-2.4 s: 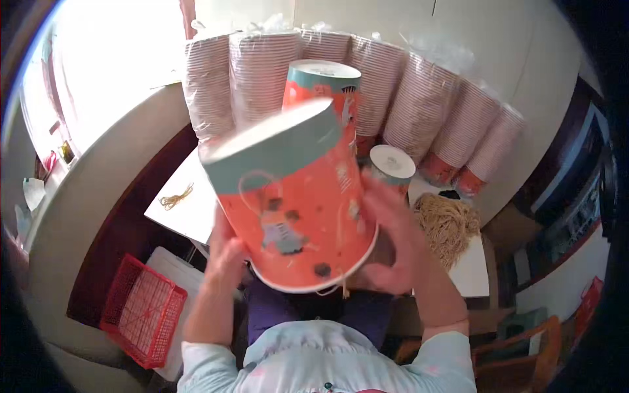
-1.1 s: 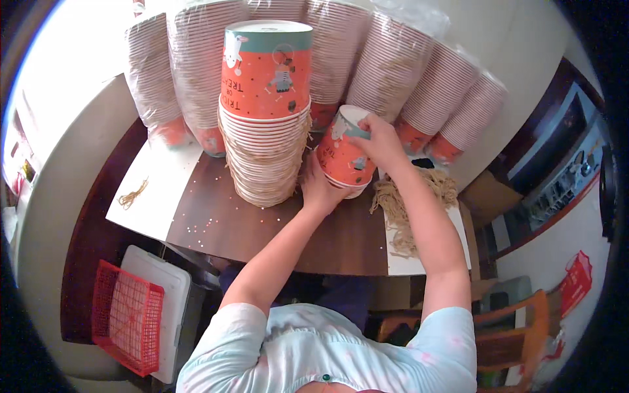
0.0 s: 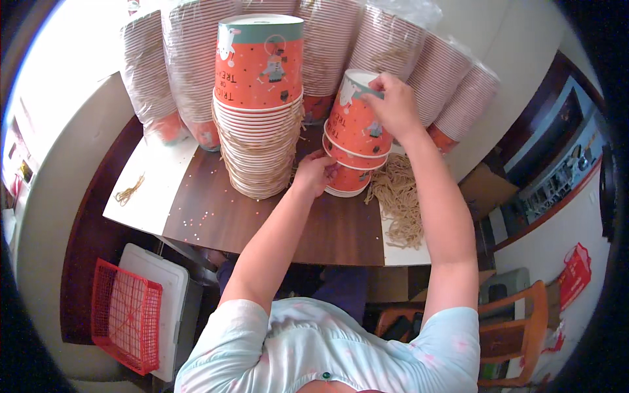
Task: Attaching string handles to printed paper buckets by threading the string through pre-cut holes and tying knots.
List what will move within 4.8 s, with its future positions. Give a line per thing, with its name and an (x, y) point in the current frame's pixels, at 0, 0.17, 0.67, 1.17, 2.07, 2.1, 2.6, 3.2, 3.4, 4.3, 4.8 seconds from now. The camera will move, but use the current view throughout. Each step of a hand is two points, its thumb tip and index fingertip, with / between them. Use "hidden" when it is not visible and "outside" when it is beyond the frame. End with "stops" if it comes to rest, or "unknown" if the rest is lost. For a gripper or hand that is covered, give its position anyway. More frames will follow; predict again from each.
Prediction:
orange printed paper bucket: (361, 114) (372, 95) (375, 180) (310, 210) (300, 204) (300, 204) (300, 204) (300, 204) (300, 204) (300, 204) (311, 208)
orange printed paper bucket: (351, 163) (353, 149) stops
piece of tan twine: hidden hidden hidden hidden (402, 175) (401, 177) (379, 200) (325, 266) (330, 259) (325, 257) (343, 240)
left hand: (331, 157)/(328, 149) (331, 163)/(328, 154) (330, 157)/(317, 142) (295, 226)/(272, 229) (377, 222)/(375, 194) (375, 227)/(377, 208) (356, 263)/(358, 259) (333, 258)/(333, 267) (325, 251)/(328, 264) (312, 254)/(313, 246) (272, 199)/(271, 187)
right hand: (366, 95)/(376, 88) (394, 68)/(407, 65) (409, 207)/(400, 200) (398, 203)/(401, 202) (421, 151)/(410, 154) (422, 155)/(410, 157) (409, 184)/(400, 186) (333, 274)/(324, 234) (330, 256)/(329, 243) (328, 249)/(330, 242) (298, 195)/(302, 198)

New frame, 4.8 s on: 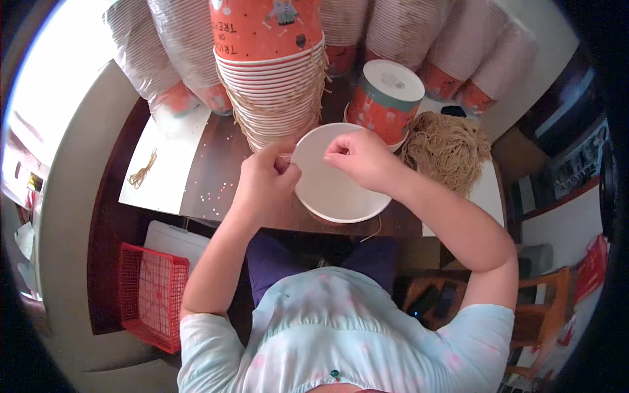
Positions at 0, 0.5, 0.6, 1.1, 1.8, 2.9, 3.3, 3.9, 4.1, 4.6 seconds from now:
orange printed paper bucket: (342, 175) (343, 180) (343, 180) (344, 180) (341, 186) (360, 188) (332, 163) (335, 169) stops
piece of tan twine: (378, 211) (387, 161) (387, 161) (388, 162) (372, 236) (310, 209) (336, 205) (340, 227) (347, 224) (340, 229)
left hand: (295, 166)/(294, 152) (284, 167)/(292, 164) (285, 167)/(293, 165) (286, 169)/(289, 165) (290, 176)/(286, 173) (289, 204)/(296, 210) (305, 213)/(312, 214) (338, 249)/(334, 245) (338, 255)/(334, 248) (328, 256)/(321, 221)
right hand: (326, 159)/(331, 162) (307, 165)/(311, 167) (306, 165)/(310, 167) (298, 166)/(302, 169) (299, 183)/(296, 155) (354, 253)/(354, 211) (357, 207)/(360, 206) (343, 236)/(337, 238) (353, 238)/(354, 229) (337, 245)/(334, 249)

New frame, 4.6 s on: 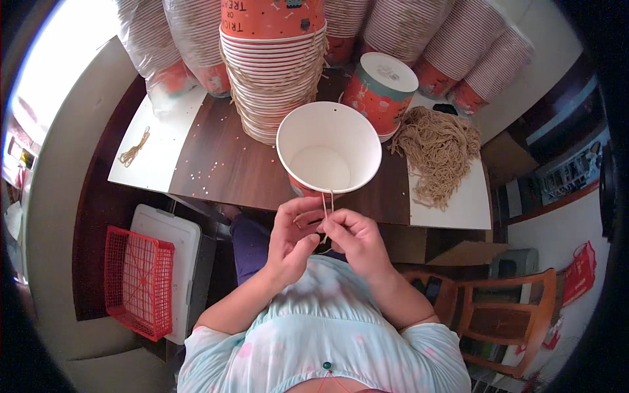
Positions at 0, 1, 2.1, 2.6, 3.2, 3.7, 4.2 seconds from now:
orange printed paper bucket: (328, 150) (330, 167) (293, 158) (288, 149) (297, 158) (302, 156) (306, 161)
piece of tan twine: (330, 208) (319, 232) (295, 214) (293, 215) (302, 210) (305, 209) (307, 215)
left hand: (317, 235)/(312, 199) (326, 244)/(315, 241) (288, 225)/(290, 226) (286, 221)/(292, 225) (298, 218)/(302, 221) stops
right hand: (327, 224)/(323, 229) (332, 242)/(333, 234) (299, 221)/(290, 216) (300, 215)/(298, 209) (313, 210)/(304, 210) (312, 211)/(304, 209) (311, 218)/(310, 218)

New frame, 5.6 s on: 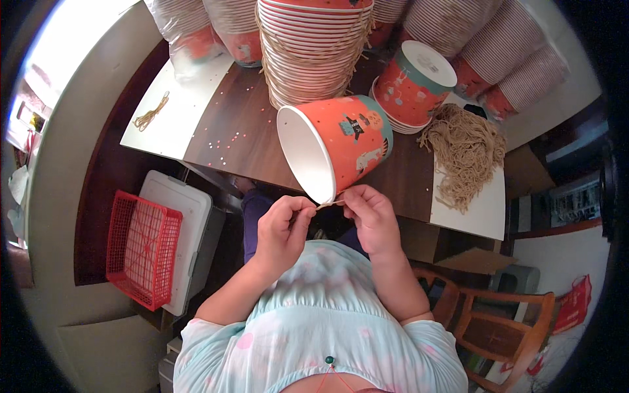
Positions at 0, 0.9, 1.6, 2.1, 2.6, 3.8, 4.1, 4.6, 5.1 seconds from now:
orange printed paper bucket: (334, 145) (334, 144) (333, 144) (336, 145) (335, 142) (335, 147) (336, 146) (364, 130) (382, 121)
piece of tan twine: (329, 203) (336, 205) (335, 206) (335, 207) (327, 208) (322, 215) (320, 215) (338, 182) (330, 177)
left hand: (309, 209)/(308, 208) (327, 217)/(329, 199) (325, 213)/(325, 203) (319, 213)/(319, 209) (321, 215)/(326, 201) (312, 221)/(311, 216) (309, 224)/(308, 219) (319, 197)/(321, 188) (308, 210)/(311, 189)
right hand: (347, 191)/(339, 196) (343, 199)/(338, 204) (350, 196)/(343, 200) (352, 197)/(350, 199) (334, 214)/(335, 205) (336, 218)/(335, 210) (335, 214)/(328, 203) (356, 181)/(366, 177) (341, 200)/(342, 179)

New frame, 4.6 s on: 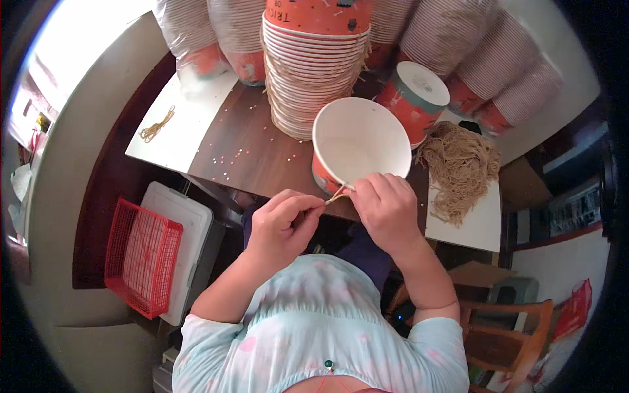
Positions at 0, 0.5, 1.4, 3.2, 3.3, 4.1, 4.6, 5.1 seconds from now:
orange printed paper bucket: (360, 147) (377, 139) (367, 152) (371, 141) (372, 140) (394, 180) (393, 186) (392, 186)
piece of tan twine: (335, 196) (328, 192) (349, 237) (373, 135) (367, 138) (404, 187) (435, 184) (432, 184)
left hand: (317, 210)/(319, 201) (306, 222)/(309, 203) (313, 280)/(327, 281) (346, 139)/(352, 123) (349, 140)/(355, 124) (356, 157)/(356, 154) (343, 160)/(348, 159) (343, 164)/(347, 161)
right hand: (352, 196)/(362, 192) (338, 213)/(338, 194) (354, 201)/(359, 195) (376, 143)/(378, 126) (373, 141)/(378, 115) (374, 154)/(374, 155) (363, 162)/(364, 168) (356, 163)/(358, 169)

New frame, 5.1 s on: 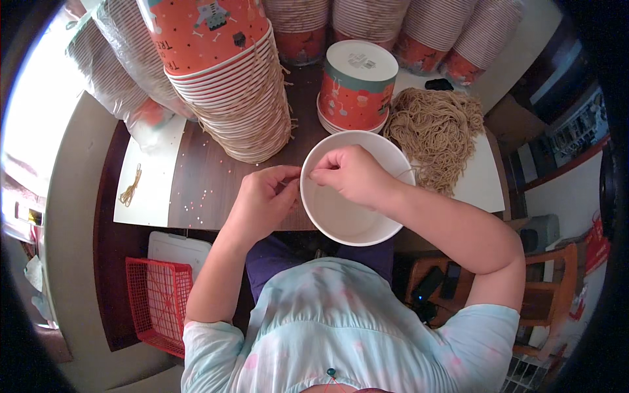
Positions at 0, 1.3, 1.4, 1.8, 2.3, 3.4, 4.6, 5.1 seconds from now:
orange printed paper bucket: (357, 189) (346, 173) (349, 178) (349, 180) (352, 193) (273, 179) stops
piece of tan twine: (403, 172) (369, 135) (374, 139) (310, 213) (312, 235) (276, 224) (279, 218) (277, 223)
left hand: (297, 182)/(303, 176) (310, 202)/(319, 197) (318, 214)/(324, 206) (303, 223)/(305, 219) (296, 243)/(299, 240) (283, 238)/(281, 237) stops
right hand: (313, 176)/(317, 180) (336, 229)/(342, 216) (321, 206)/(326, 200) (328, 226)/(325, 214) (330, 255)/(331, 252) (305, 231)/(292, 231) (309, 222)/(297, 221) (315, 219)/(321, 216)

